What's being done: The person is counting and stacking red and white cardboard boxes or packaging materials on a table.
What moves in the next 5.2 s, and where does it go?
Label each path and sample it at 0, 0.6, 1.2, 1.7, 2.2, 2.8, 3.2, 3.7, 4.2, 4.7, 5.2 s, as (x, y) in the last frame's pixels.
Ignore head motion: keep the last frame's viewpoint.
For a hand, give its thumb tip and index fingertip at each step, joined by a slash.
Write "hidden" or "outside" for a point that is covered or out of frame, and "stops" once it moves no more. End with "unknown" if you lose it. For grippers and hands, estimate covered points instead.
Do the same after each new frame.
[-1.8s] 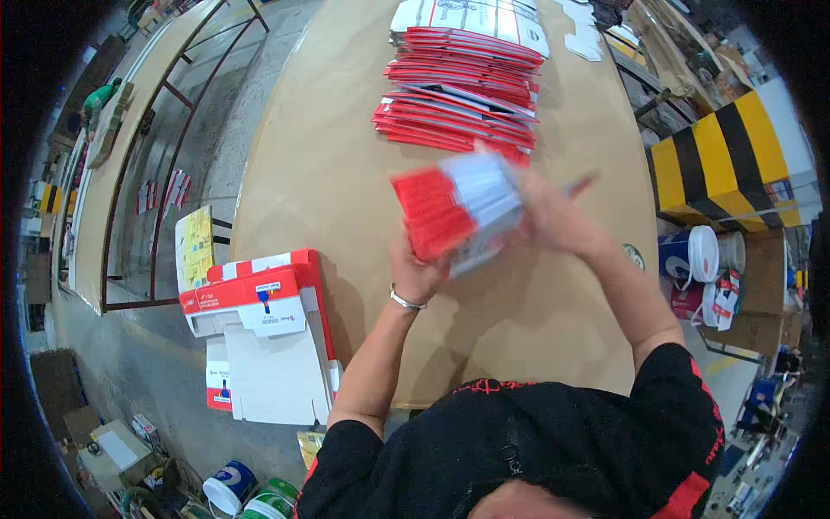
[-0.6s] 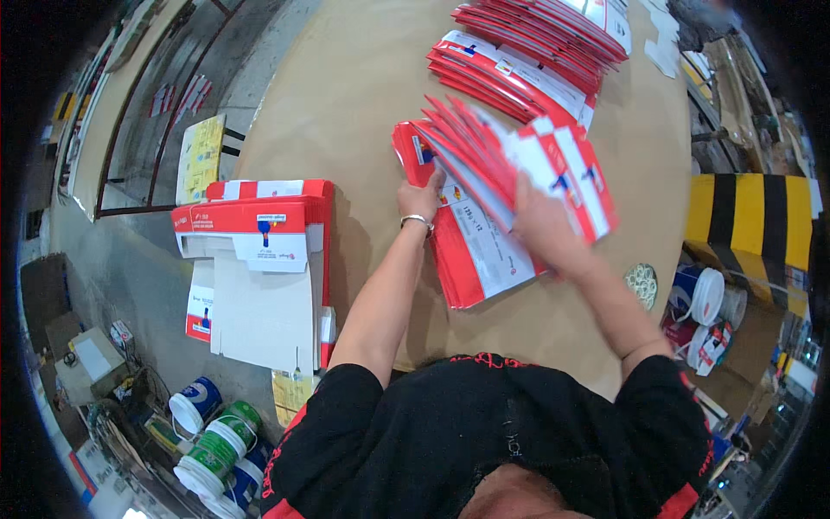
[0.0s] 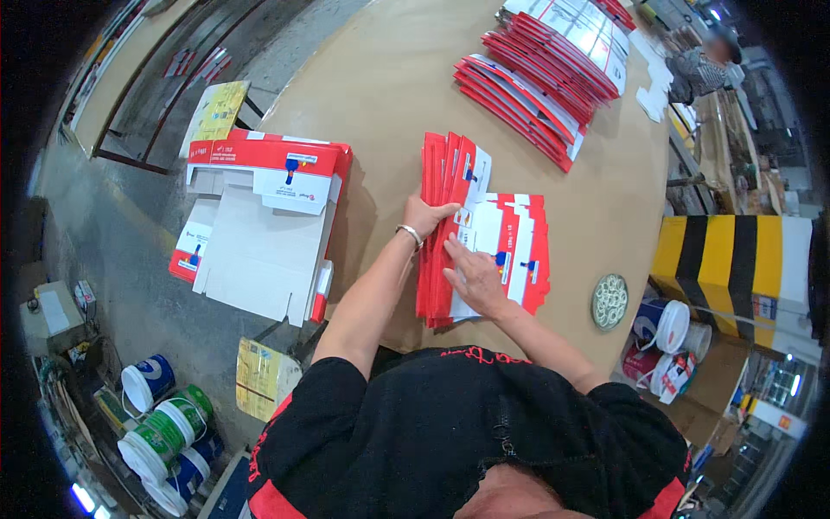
bundle of flat red and white boxes: (482, 240) (488, 231) (508, 246) (512, 243) (510, 245) (506, 249) (498, 249) (502, 238) (509, 258) (487, 235) (482, 236)
second bundle of flat red and white boxes: hidden hidden hidden hidden hidden hidden hidden hidden (558, 166) (531, 183) (531, 183)
left hand: (458, 207)/(445, 192) (446, 291)/(430, 184) (474, 279)/(459, 209) (479, 277)/(468, 215) (475, 269)/(467, 218) (472, 264)/(464, 222) (472, 268)/(464, 225) (480, 253)/(474, 188) (488, 218)/(484, 166) (447, 207)/(437, 168) (447, 204)/(433, 169)
right hand: (445, 278)/(451, 242) (496, 297)/(509, 247) (502, 272)/(519, 251) (498, 316)/(521, 285) (497, 319)/(516, 314) (492, 315)/(519, 267) (498, 309)/(516, 291) (506, 239)/(530, 190) (490, 203)/(523, 173) (601, 286)/(609, 283) (608, 294)/(606, 295)

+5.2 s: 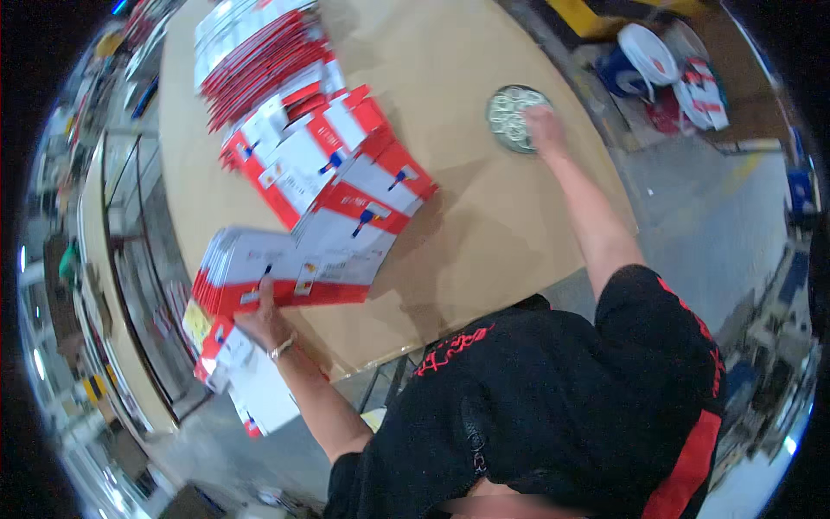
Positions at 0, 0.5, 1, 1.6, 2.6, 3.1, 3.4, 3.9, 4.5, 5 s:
bundle of flat red and white boxes: (324, 249) (321, 282) (316, 312) (303, 362) (313, 335) (312, 343) (307, 329) (407, 270) stops
white rubber band: hidden (528, 108) (262, 340) (274, 327) (313, 326) hidden hidden hidden hidden hidden
left hand: (268, 278)/(244, 272) (306, 301)/(262, 286) (332, 318)/(287, 305) (295, 362)/(220, 347) (313, 354)/(282, 327) (330, 396)/(239, 334) (276, 328)/(259, 319) (341, 296)/(334, 287) (381, 283)/(358, 259) (347, 280)/(328, 264)
right hand: (526, 114)/(530, 115) (535, 91)/(517, 77) (304, 356)/(211, 346) (296, 337)/(274, 330) (326, 325)/(321, 285) (342, 369)/(304, 298) (314, 348)/(271, 293) (416, 328)/(387, 306) (408, 328)/(387, 316) (420, 332)/(397, 325)

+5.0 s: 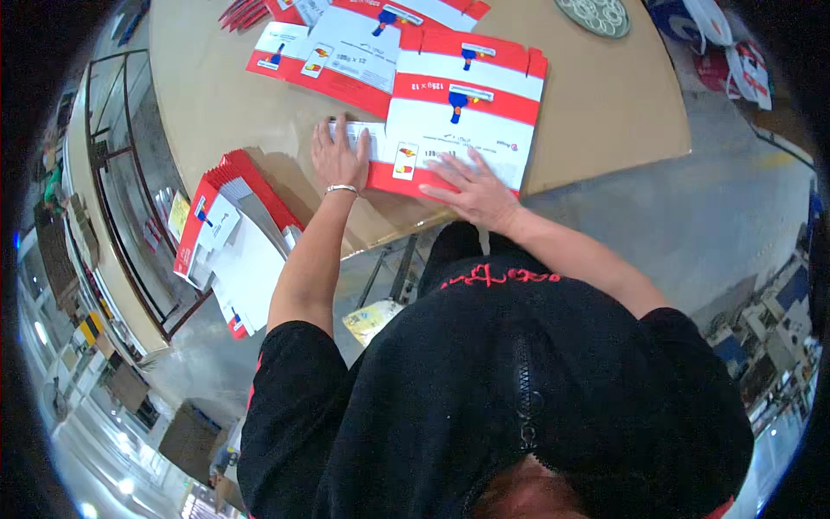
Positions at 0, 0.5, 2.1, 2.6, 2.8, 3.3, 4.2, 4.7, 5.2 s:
bundle of flat red and white boxes: (451, 123) (457, 120) (446, 165) (322, 191) (259, 304) (239, 293) stops
second bundle of flat red and white boxes: (353, 49) (353, 49) (353, 49) (353, 49) (353, 49) (353, 49) (333, 49) (372, 45) (306, 75)
left hand: (364, 134)/(342, 115) (441, 156)/(414, 119) (403, 161)/(353, 158) (218, 235)/(263, 186) (184, 296)/(216, 268) (192, 292)/(215, 281) (252, 235)/(243, 205) (321, 65)/(316, 72) (260, 106)/(269, 99)
right hand: (452, 200)/(426, 188) (463, 207)/(439, 199) (535, 167)/(527, 149) (459, 232)/(446, 193) (397, 343)/(364, 281) (308, 286)/(325, 287) (342, 41)/(357, 14) outside (331, 11)/(317, 7)

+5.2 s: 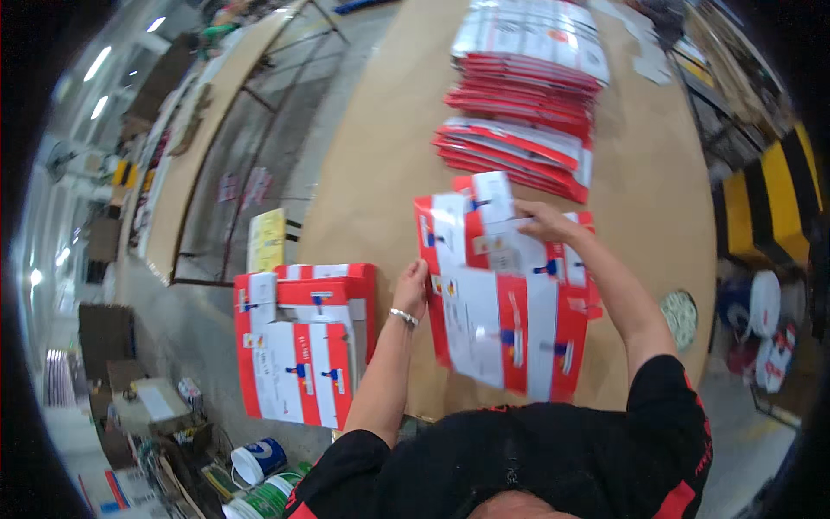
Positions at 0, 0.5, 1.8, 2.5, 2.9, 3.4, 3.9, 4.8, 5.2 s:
second bundle of flat red and white boxes: (473, 279) (494, 320) (497, 225) (494, 235) (483, 252) (480, 320) (471, 298) (470, 294) (458, 255)
left hand: (423, 259)/(431, 259) (444, 268)/(447, 271) (453, 245)/(442, 233) (457, 226)/(452, 224) (467, 289)/(420, 233) (483, 367)/(432, 281) (484, 314)/(465, 278) (482, 297)/(463, 270) (472, 282)/(459, 254)
right hand: (518, 233)/(512, 218) (507, 234)/(504, 203) (549, 127)/(540, 107) (493, 282)/(490, 240) (539, 268)/(552, 208) (496, 333)/(512, 261) (492, 353)/(476, 320) (481, 344)/(467, 313) (484, 260)/(466, 211)

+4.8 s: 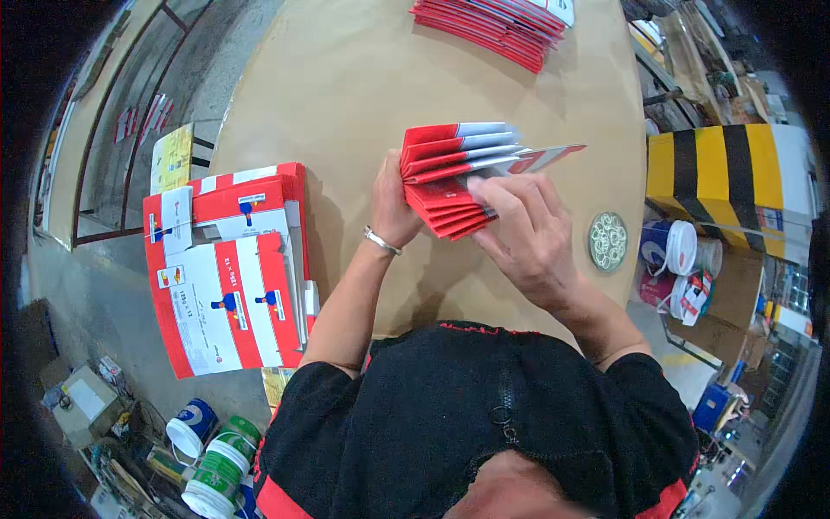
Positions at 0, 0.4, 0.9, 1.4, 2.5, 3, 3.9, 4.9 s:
second bundle of flat red and white boxes: (460, 175) (450, 135) (454, 190) (463, 187) (458, 253) (451, 259) (468, 256) (465, 263)
white rubber band: hidden hidden hidden hidden hidden hidden (607, 230) (649, 236)
left hand: (444, 190)/(423, 160) (435, 172)/(420, 142) (404, 152)/(393, 149) (406, 158)/(395, 158) (413, 201)/(397, 188) (393, 215)/(385, 201) (410, 223)/(403, 206) (414, 256)/(415, 232)
right hand: (478, 230)/(480, 188) (493, 134)/(486, 79) (521, 2)/outside (534, 16)/(531, 16) (547, 222)/(554, 207) (595, 252)/(598, 248) (609, 226)/(608, 224) (659, 237)/(657, 228)

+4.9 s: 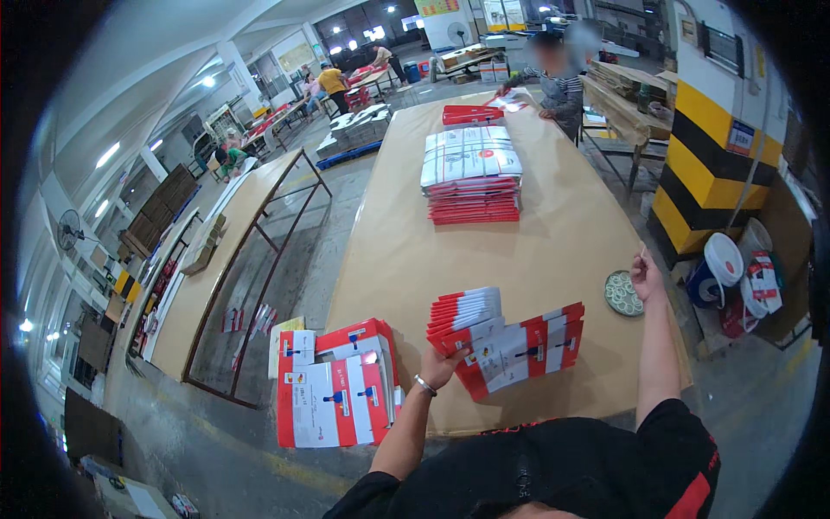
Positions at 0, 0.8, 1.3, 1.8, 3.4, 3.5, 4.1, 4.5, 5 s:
second bundle of flat red and white boxes: (503, 344) (496, 341) (499, 350) (497, 358) (501, 353) (501, 352) (503, 347) (502, 318) (510, 354)
left hand: (466, 349)/(462, 333) (475, 344)/(460, 323) (471, 341)/(455, 321) (474, 351)/(452, 320) (466, 352)/(455, 317) (467, 351)/(456, 317) (474, 354)/(450, 311) (441, 307)/(440, 306) (447, 364)/(433, 365)
right hand: (645, 250)/(640, 246) (494, 348)/(496, 297) (452, 347)/(437, 305) (464, 342)/(462, 318) (469, 341)/(470, 311) (472, 336)/(478, 308) (489, 348)/(493, 315) (461, 324)/(473, 272) (498, 406)/(481, 378)

